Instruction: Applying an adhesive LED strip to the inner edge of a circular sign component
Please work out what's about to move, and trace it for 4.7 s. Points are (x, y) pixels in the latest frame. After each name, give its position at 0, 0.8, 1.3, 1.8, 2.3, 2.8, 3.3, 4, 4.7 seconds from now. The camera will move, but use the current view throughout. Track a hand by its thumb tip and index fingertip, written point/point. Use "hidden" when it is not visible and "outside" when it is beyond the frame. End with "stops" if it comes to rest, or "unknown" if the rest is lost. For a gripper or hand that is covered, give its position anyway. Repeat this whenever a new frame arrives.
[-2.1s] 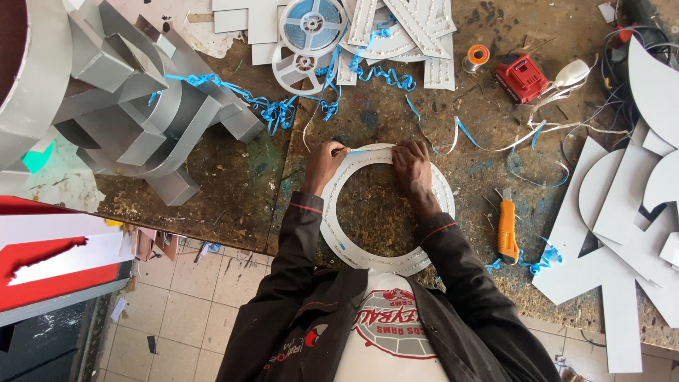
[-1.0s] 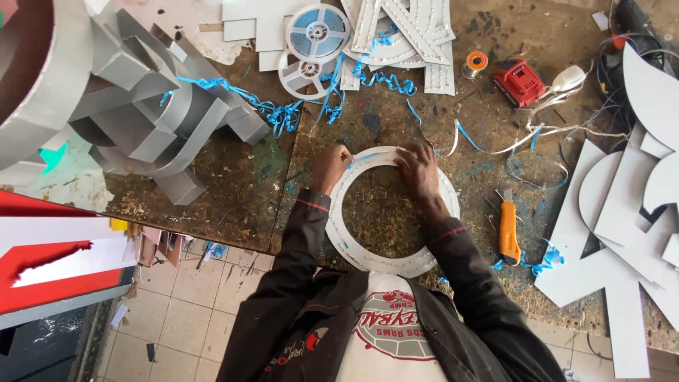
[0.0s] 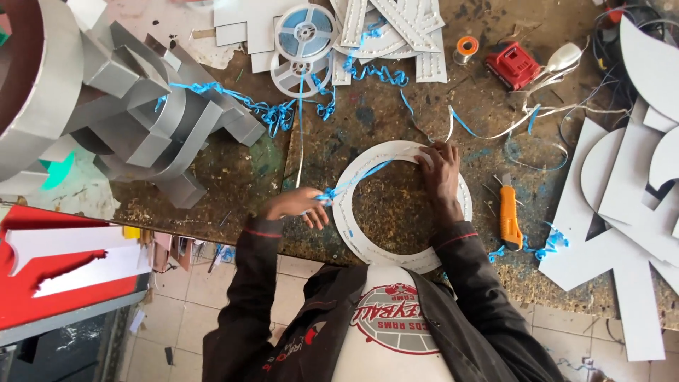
white adhesive LED strip: (299, 175) (274, 168) (398, 142) (404, 144) (365, 140) (357, 146) (347, 150) (346, 153) (357, 159)
curly blue backing tape: (334, 192) (291, 197) (270, 206) stops
left hand: (326, 204)/(330, 200) (276, 201)/(275, 184) (387, 141)/(389, 138) (398, 139)/(394, 137) (339, 135)/(343, 130) (332, 151)/(335, 147) (323, 155)/(327, 151) (326, 159)/(330, 154) (344, 163)/(346, 167)
right hand: (415, 155)/(421, 147) (416, 155)/(423, 147) (414, 154)/(423, 146) (415, 153)/(417, 147) (410, 161)/(420, 146) (401, 164)/(414, 143) (393, 145)/(402, 140) (392, 144)/(396, 142) (380, 159)/(391, 140)

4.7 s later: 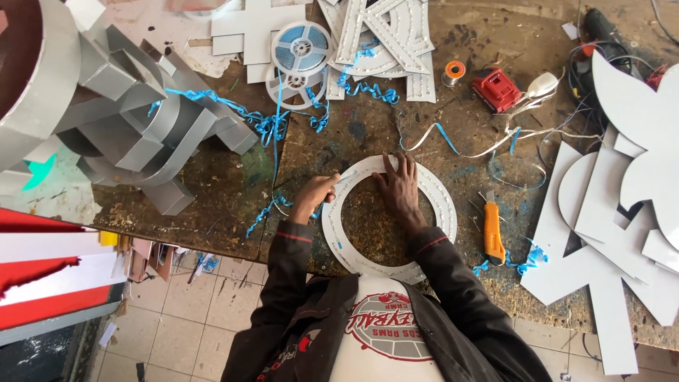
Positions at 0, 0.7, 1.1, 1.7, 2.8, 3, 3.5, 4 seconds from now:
white adhesive LED strip: (348, 173) (335, 168) (341, 159) (339, 163) (330, 169) (317, 165) (363, 158) (368, 159)
curly blue backing tape: (271, 207) (271, 207) (271, 207) (271, 207) (292, 194) (276, 189) (285, 192) (285, 192)
left hand: (336, 176)/(337, 180) (310, 173)/(311, 182) (312, 164)/(310, 164) (313, 166)/(313, 169) (307, 172)/(304, 175) (257, 177)/(256, 176) (357, 154)/(354, 148) (357, 161)/(358, 165)
right hand: (370, 174)/(382, 156) (380, 172)/(388, 155) (392, 173)/(410, 161) (389, 172)/(406, 157) (368, 173)/(389, 153) (370, 172)/(390, 153) (372, 171)/(389, 151) (373, 171)/(384, 153)

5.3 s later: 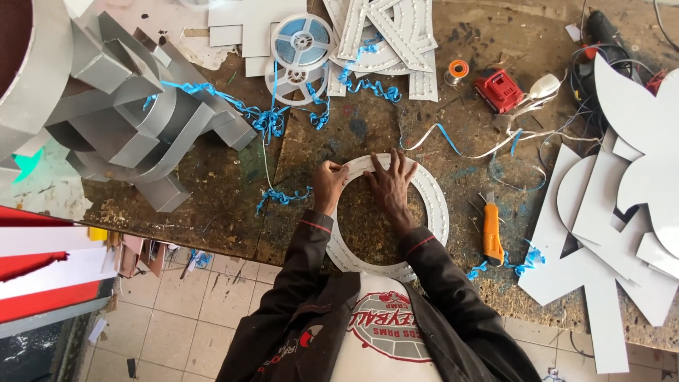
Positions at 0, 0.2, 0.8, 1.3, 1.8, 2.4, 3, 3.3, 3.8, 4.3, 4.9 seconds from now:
left hand: (347, 168)/(345, 171) (349, 167)/(348, 172) (358, 165)/(355, 176) (354, 163)/(350, 176) (365, 163)/(360, 176) (339, 165)/(336, 172) (340, 169)/(338, 174) (352, 169)/(348, 177) (339, 165)/(339, 175) (336, 170)/(335, 173) (337, 165)/(334, 171)
right hand: (363, 172)/(373, 154) (360, 174)/(370, 154) (359, 172)/(376, 152) (358, 173)/(378, 153) (362, 171)/(377, 153) (362, 170)/(375, 151) (365, 169)/(373, 152) (373, 159)/(384, 147) (368, 160)/(369, 156) (378, 167)/(370, 156) (371, 172)/(366, 157)

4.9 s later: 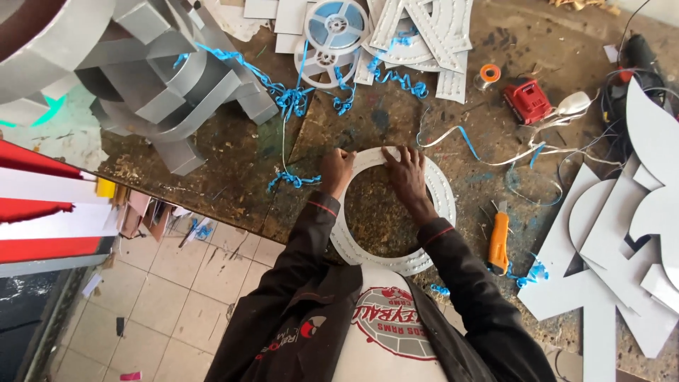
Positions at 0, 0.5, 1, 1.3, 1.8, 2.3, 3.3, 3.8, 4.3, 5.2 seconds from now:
white circular sign ring: (393, 210) (387, 224) (386, 217) (388, 214) stops
white adhesive LED strip: (366, 153) (389, 161) (430, 170) (430, 166) (424, 162) (415, 157) (387, 153) (392, 151) (414, 156) (390, 149)
left hand: (353, 153)/(349, 159) (380, 154)/(375, 155) (425, 162)/(418, 160) (426, 161)/(417, 169) (416, 159)/(411, 161) (417, 149)/(407, 158) (372, 149)/(366, 152) (381, 145)/(379, 149) (414, 141)/(415, 147) (379, 140)/(372, 145)
right hand: (385, 165)/(383, 149) (403, 180)/(410, 168) (424, 193)/(444, 182) (416, 180)/(437, 166) (417, 182)/(430, 167) (415, 179)/(420, 163) (400, 173)/(413, 159) (391, 171)/(413, 155) (395, 168)/(418, 154) (399, 156)/(405, 155)

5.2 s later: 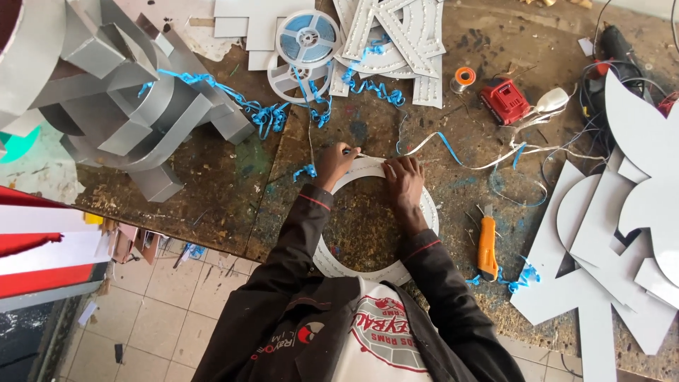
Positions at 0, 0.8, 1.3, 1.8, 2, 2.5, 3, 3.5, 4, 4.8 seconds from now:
white adhesive LED strip: (370, 157) (366, 160) (366, 159) (367, 159) (368, 160) (362, 162) (361, 161) (359, 160) (337, 168) (355, 163)
curly blue backing tape: (304, 171) (304, 171) (304, 171) (304, 171) (304, 171) (304, 171) (304, 171) (304, 171) (324, 175) (300, 165)
left hand: (358, 149)/(352, 155) (356, 157)/(352, 162) (354, 155)/(354, 159) (356, 156)/(357, 159) (358, 158)/(358, 162) (355, 162)/(355, 165) (352, 160)/(350, 163) (349, 158)/(350, 160) (306, 169)/(307, 167) (344, 165)/(343, 163)
right hand: (380, 164)/(386, 163) (380, 163)/(383, 161) (380, 163)/(384, 161) (381, 164)/(381, 163) (377, 164)/(380, 163) (363, 176)/(376, 159) (362, 176)/(373, 159) (363, 176)/(369, 159) stops

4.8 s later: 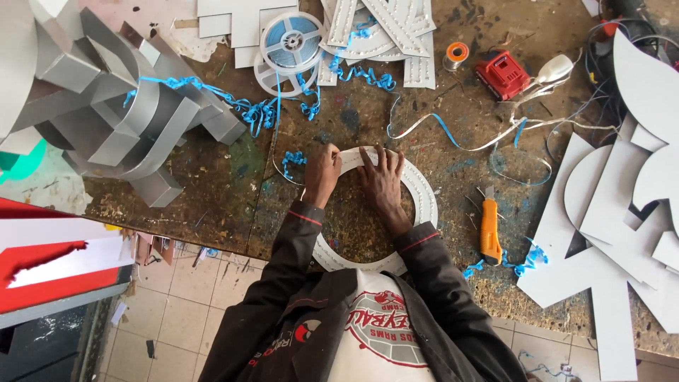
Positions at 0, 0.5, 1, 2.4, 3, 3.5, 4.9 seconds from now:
white adhesive LED strip: (349, 153) (350, 153) (350, 152) (340, 157) (339, 158) stops
orange utility knife: (490, 227) (490, 227) (490, 227) (490, 227) (485, 214) (461, 213) (347, 175)
right hand: (357, 167)/(361, 147) (357, 167)/(364, 148) (356, 166)/(363, 147) (335, 177)/(343, 155) (462, 229)/(482, 215) (454, 210)/(461, 202) (341, 179)/(350, 179)

